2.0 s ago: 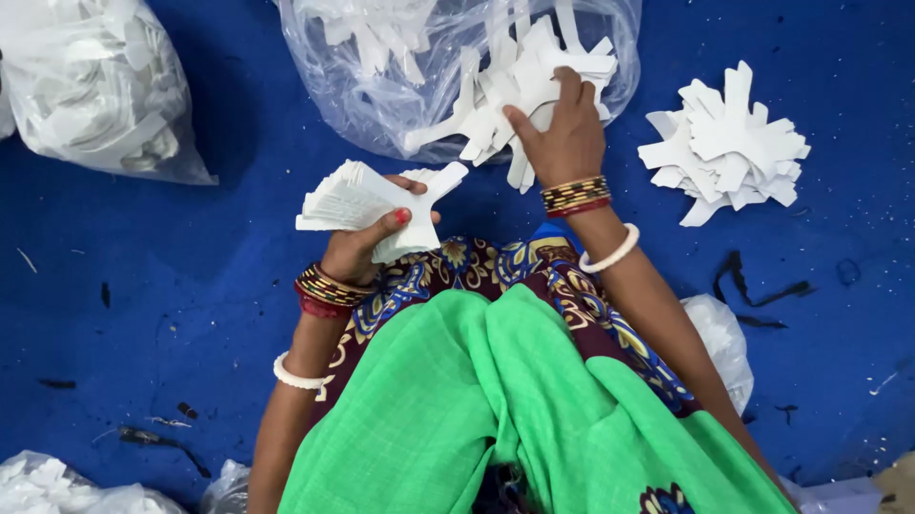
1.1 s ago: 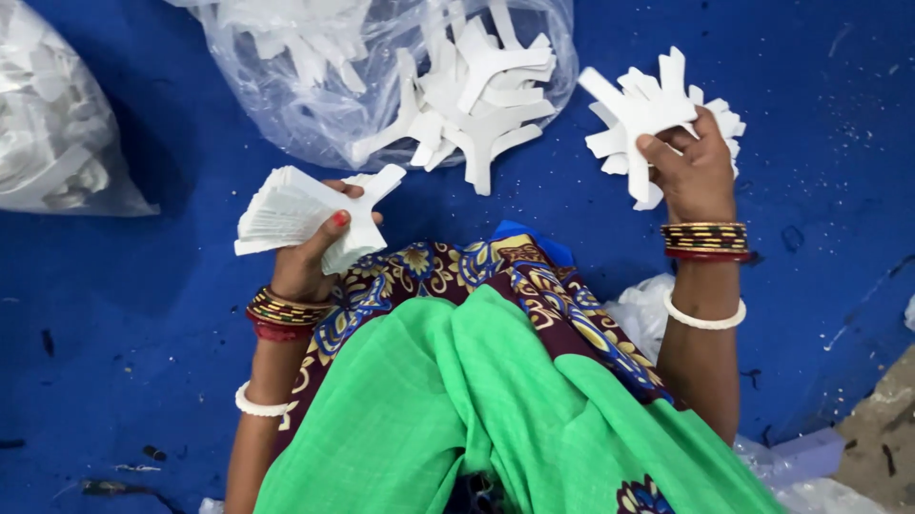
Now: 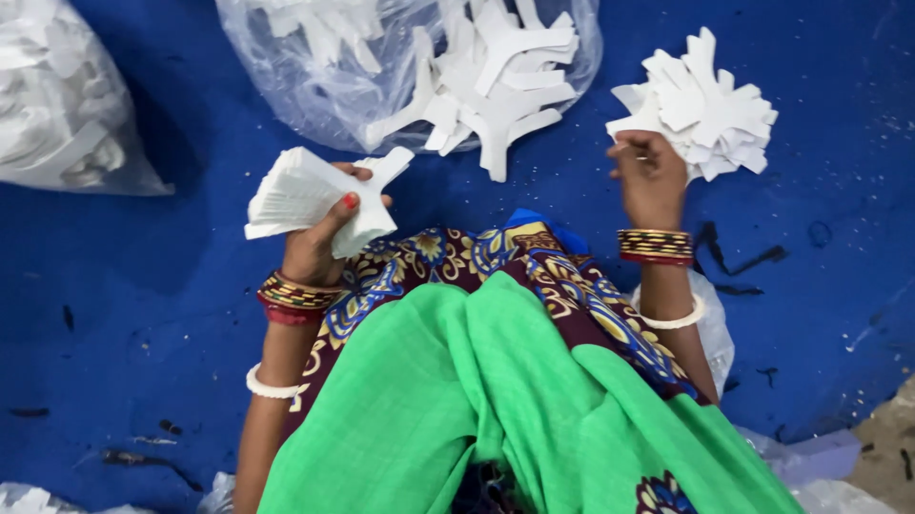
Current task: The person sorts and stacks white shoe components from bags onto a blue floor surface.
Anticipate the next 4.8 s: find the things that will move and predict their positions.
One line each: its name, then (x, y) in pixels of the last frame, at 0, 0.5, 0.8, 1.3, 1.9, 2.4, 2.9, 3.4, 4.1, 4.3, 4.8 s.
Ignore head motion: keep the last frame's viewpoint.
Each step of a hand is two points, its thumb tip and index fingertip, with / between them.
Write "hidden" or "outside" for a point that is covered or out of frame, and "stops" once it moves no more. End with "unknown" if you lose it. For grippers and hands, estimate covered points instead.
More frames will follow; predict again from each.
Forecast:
thick stack of white Y-shaped pieces: (326, 197) (317, 198) (319, 198) (357, 209) (340, 206) (340, 203) (338, 201) (332, 200) (321, 204) (332, 205) (337, 206)
white Y-shaped shoe piece: hidden (505, 92) (519, 76) (403, 207) hidden hidden hidden hidden hidden hidden hidden
white Y-shaped shoe piece: (505, 40) (505, 40) (505, 40) (505, 40) (496, 31) (564, 96) (663, 146) (600, 146) (804, 115) (722, 118) hidden
left hand: (355, 201)/(353, 170) (344, 196)/(344, 165) (348, 196)/(349, 165) (395, 225)/(404, 177) (368, 210)/(375, 182) (357, 207)/(368, 179) (351, 202)/(363, 176) (347, 200)/(356, 173) (337, 204)/(342, 176) (353, 210)/(357, 177) (365, 204)/(366, 173)
right hand: (622, 145)/(622, 138) (479, 134)/(490, 93) (524, 109)/(525, 88) (410, 202)/(420, 200) (467, 65)/(501, 60) (603, 102)/(601, 83) (722, 139)/(718, 140) (659, 127)/(653, 133) (832, 109)/(828, 106) (775, 139)/(774, 119) (634, 113)/(656, 87)

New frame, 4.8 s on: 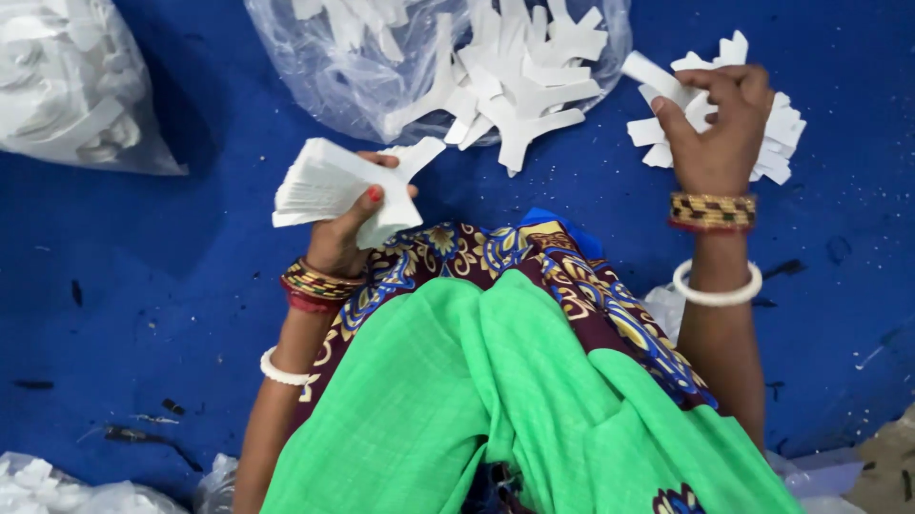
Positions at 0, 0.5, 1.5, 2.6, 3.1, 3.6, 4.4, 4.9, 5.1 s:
thick stack of white Y-shaped pieces: (350, 191) (373, 189) (365, 194) (369, 201) (371, 194) (358, 190) (345, 188) (333, 191) (326, 194)
white Y-shaped shoe piece: (681, 93) (424, 176) hidden hidden hidden hidden hidden hidden hidden
white Y-shaped shoe piece: hidden hidden hidden (622, 94) (734, 123) hidden hidden hidden hidden
long white Y-shaped shoe piece: hidden hidden hidden hidden hidden (629, 65) (720, 60) (715, 82) (715, 82)
left hand: (380, 191)/(382, 160) (405, 198)/(408, 165) (401, 199)/(408, 168) (404, 213)/(410, 180) (395, 205)/(404, 176) (387, 197)/(390, 167) (374, 192)/(375, 162) (370, 195)/(370, 165) (362, 196)/(364, 166)
right hand: (655, 114)/(681, 89) (419, 199)/(411, 166) (524, 172)/(519, 165) (629, 94)/(644, 72) (591, 76)/(599, 62) (655, 16)/outside (696, 98)/(705, 92) (442, 109)/(435, 77) (463, 97)/(442, 79)

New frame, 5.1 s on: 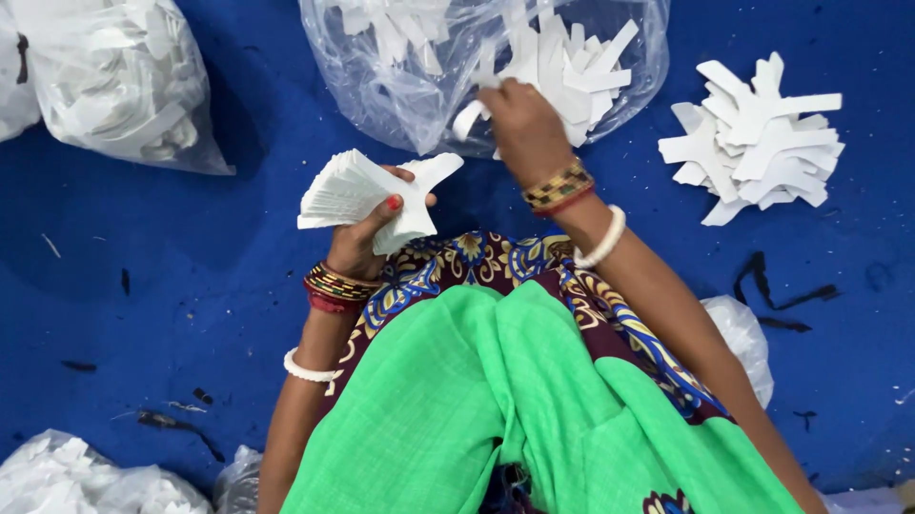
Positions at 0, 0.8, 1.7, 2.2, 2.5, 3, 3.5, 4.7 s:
thick stack of white Y-shaped pieces: (372, 197) (407, 195) (286, 208) (221, 241) stops
thin stack of white Y-shaped pieces: hidden hidden hidden hidden hidden (546, 57) (471, 186) (419, 192)
white Y-shaped shoe piece: (479, 106) (445, 185) hidden hidden hidden hidden hidden hidden
left hand: (399, 202)/(401, 173) (438, 201)/(439, 177) (280, 214)/(272, 196) (207, 213)/(93, 212) (333, 179)/(307, 144) (406, 191)/(399, 160) (443, 179)/(459, 127) (403, 165)/(432, 151)
right hand: (500, 113)/(481, 96) (466, 199)/(482, 173) (456, 198)/(473, 147) (516, 103)/(512, 53) (542, 118)/(497, 96) (543, 90)/(550, 80) (484, 180)/(498, 158) (565, 150)/(557, 137)

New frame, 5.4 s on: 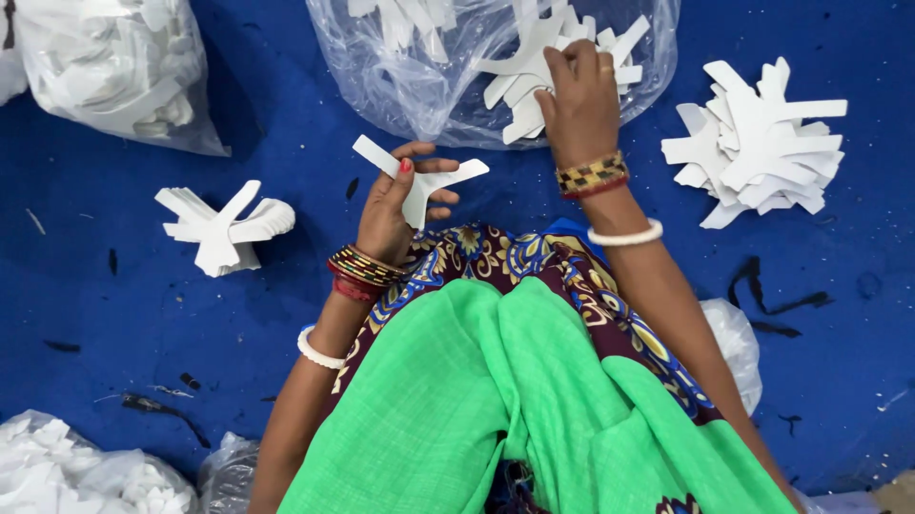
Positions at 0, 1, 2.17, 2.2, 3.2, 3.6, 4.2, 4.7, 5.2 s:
thin stack of white Y-shaped pieces: (419, 183) (441, 193) (428, 183) (424, 182) (414, 187) (408, 188) (411, 182) (412, 186) (420, 189)
white Y-shaped shoe piece: (538, 60) (452, 192) hidden hidden hidden hidden hidden hidden hidden
white Y-shaped shoe piece: hidden hidden (544, 70) (544, 70) (744, 126) (744, 126) hidden hidden hidden
white Y-shaped shoe piece: hidden hidden hidden hidden (544, 98) (537, 79) (745, 131) stops
left hand: (404, 160)/(430, 148) (428, 170)/(458, 177) (421, 170)/(445, 165) (413, 167)/(436, 166) (406, 167)/(424, 170) (399, 166)/(417, 166) (401, 165)/(420, 161) (404, 168)/(422, 165) (412, 170)/(434, 168)
right hand: (538, 93)/(547, 52) (491, 178)/(499, 160) (510, 121)/(515, 106) (522, 104)/(526, 84) (660, 148)/(709, 131) (515, 96)/(543, 65) (761, 135)/(786, 116) (575, 93)/(596, 107) (600, 82)/(607, 80)

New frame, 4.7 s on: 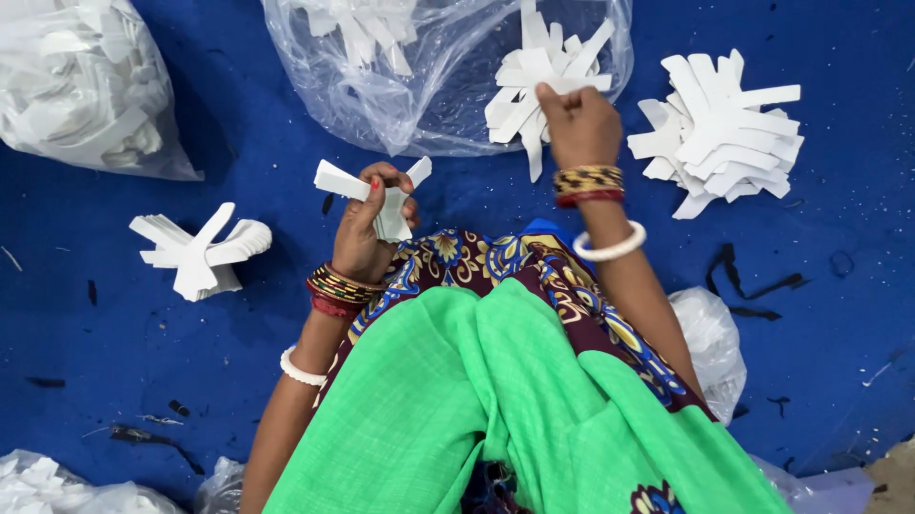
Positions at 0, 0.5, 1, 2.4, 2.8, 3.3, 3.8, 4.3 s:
thin stack of white Y-shaped pieces: (383, 197) (392, 200) (392, 202) (409, 205) (406, 205) (399, 203) (402, 202) (410, 199)
white Y-shaped shoe piece: (546, 81) (539, 69) (540, 56) hidden hidden hidden hidden hidden
white Y-shaped shoe piece: hidden hidden hidden (557, 101) (768, 86) (736, 119) stops
white Y-shaped shoe piece: hidden hidden hidden (564, 32) (564, 32) (564, 32) (561, 33) (543, 70)
left hand: (374, 180)/(392, 175) (382, 182)/(404, 178) (389, 185)/(409, 180) (407, 201)/(418, 198) (406, 200)/(415, 196) (397, 193)/(408, 193) (395, 194)/(412, 191) (405, 190)/(424, 189)
right hand: (540, 93)/(562, 105) (561, 81)/(567, 78) (547, 49)/(572, 62) (555, 75)/(576, 74) (811, 91)/(839, 82) (846, 141)/(827, 124) (561, 46)/(583, 20) (551, 86)/(569, 59)

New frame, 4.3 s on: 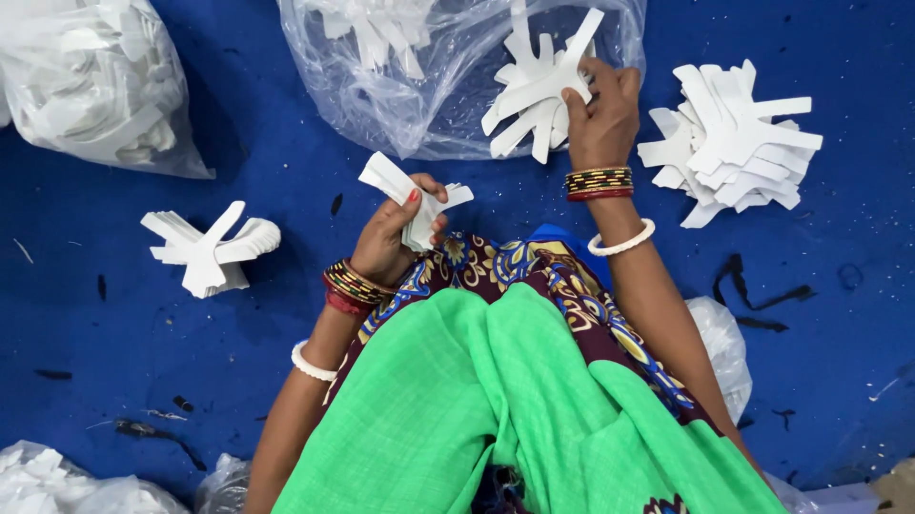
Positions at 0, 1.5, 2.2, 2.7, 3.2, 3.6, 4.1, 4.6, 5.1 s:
thin stack of white Y-shaped pieces: (419, 201) (434, 196) (420, 197) (410, 196) (435, 184) (414, 185) (400, 184) (419, 174) (404, 185)
white Y-shaped shoe piece: hidden hidden (547, 82) (542, 81) (485, 146) (436, 177) hidden hidden hidden
white Y-shaped shoe piece: hidden hidden hidden hidden (543, 102) (543, 102) (543, 101) (433, 172) hidden
left hand: (414, 193)/(433, 192) (428, 184)/(454, 167) (394, 176)/(427, 186) (386, 177)/(414, 187) (422, 171)/(447, 156) (416, 180)/(433, 169) (402, 176)/(412, 169) (426, 172)/(437, 135) (407, 178)/(423, 166)
right hand: (563, 92)/(582, 65) (534, 142)/(542, 119) (506, 139)/(523, 138) (556, 96)/(564, 80) (493, 167)/(502, 167) (444, 208)/(440, 190) (551, 124)/(568, 101) (444, 204)/(435, 178) (533, 82)/(544, 53)

